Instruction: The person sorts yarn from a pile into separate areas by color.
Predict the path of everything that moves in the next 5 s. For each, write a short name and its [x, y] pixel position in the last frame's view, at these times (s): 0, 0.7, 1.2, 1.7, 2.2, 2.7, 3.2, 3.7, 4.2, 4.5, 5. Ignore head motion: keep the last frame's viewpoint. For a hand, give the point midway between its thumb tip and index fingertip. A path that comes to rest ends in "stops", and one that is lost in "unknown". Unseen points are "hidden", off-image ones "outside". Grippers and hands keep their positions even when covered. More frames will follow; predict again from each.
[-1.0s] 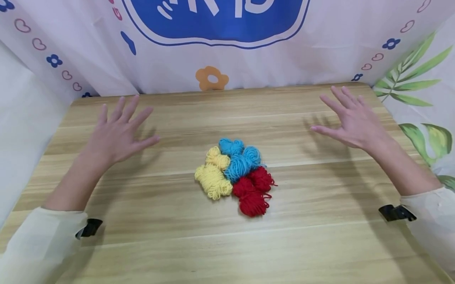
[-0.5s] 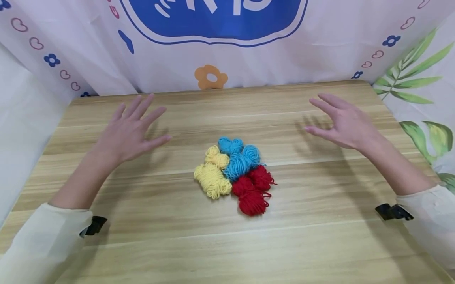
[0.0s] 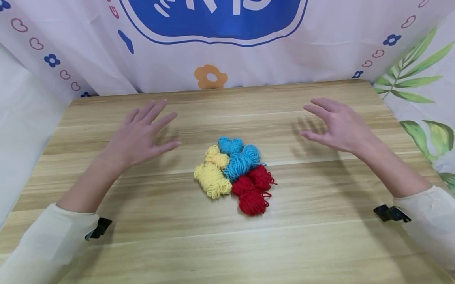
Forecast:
left hand: [171, 129] [177, 132] [178, 134] [183, 134] [187, 135] [192, 137] [199, 141] [205, 145] [209, 146] [210, 148] [214, 150]
right hand: [297, 121] [285, 129] [279, 135] [273, 142] [268, 150] [263, 160] [260, 166] [258, 172] [258, 176] stops

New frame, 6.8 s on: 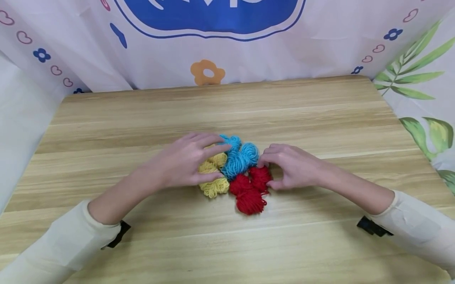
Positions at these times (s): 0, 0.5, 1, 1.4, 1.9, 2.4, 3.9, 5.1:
small red yarn bundle: [260, 177] [261, 177] [263, 176] [264, 175] [266, 175] [266, 174] [273, 170] [277, 163]
left hand: [221, 161] [224, 168] [227, 170] [231, 174] [234, 181] [239, 186] [240, 190] [240, 192]
right hand: [257, 178] [259, 177] [261, 174] [262, 173] [263, 172] [264, 171] [271, 166] [275, 160]

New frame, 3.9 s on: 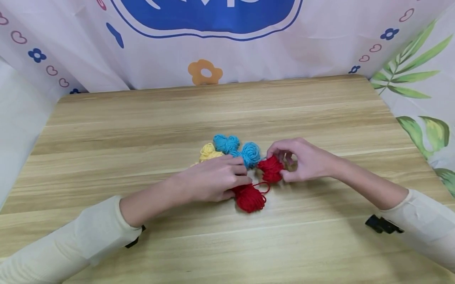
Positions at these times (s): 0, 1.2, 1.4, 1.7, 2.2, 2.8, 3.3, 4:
small red yarn bundle: [271, 170] [275, 162] [276, 162] [277, 160] [277, 158] [278, 154] [279, 149] [282, 141]
right hand: [269, 166] [273, 159] [274, 159] [274, 157] [275, 155] [277, 151] [279, 147] [280, 139]

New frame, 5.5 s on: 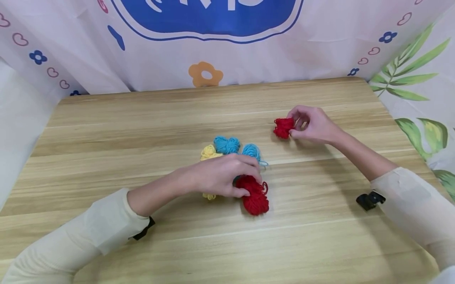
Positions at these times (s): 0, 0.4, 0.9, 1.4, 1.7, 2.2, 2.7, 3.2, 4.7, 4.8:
small red yarn bundle: [284, 128] [284, 125] [284, 122] [283, 119] stops
large red yarn bundle: [253, 196] [254, 196] [255, 197] [254, 198] [255, 197] [258, 193] [262, 183] [264, 165] [257, 120] [256, 119]
left hand: [249, 192] [249, 193] [250, 193] [249, 192] [249, 191] [251, 187] [253, 176] [252, 158] [243, 116] [243, 115]
right hand: [284, 127] [284, 124] [282, 121] [282, 118] [282, 118] [281, 118] [284, 118] stops

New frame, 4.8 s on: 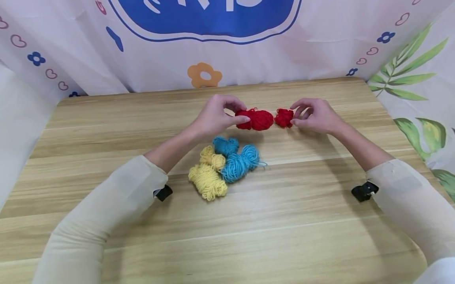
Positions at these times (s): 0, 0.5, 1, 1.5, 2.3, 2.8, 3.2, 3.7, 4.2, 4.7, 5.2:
right hand: [285, 117] [285, 118] [284, 120] [284, 123] [282, 129] [278, 134] [272, 138] [269, 141] [267, 142] [266, 143] [263, 145]

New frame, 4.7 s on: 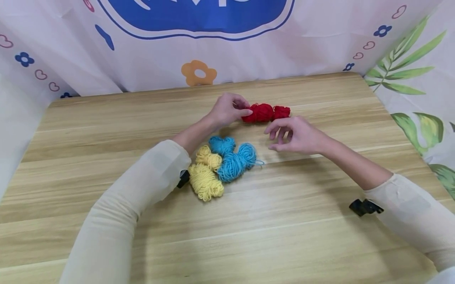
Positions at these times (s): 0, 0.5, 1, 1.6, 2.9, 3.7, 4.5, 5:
left hand: [245, 110] [246, 113] [245, 113] [238, 113] [224, 127] [221, 139] [219, 144] [218, 145]
right hand: [262, 142] [259, 144] [257, 147] [253, 148] [246, 149] [243, 155] [239, 159] [240, 159]

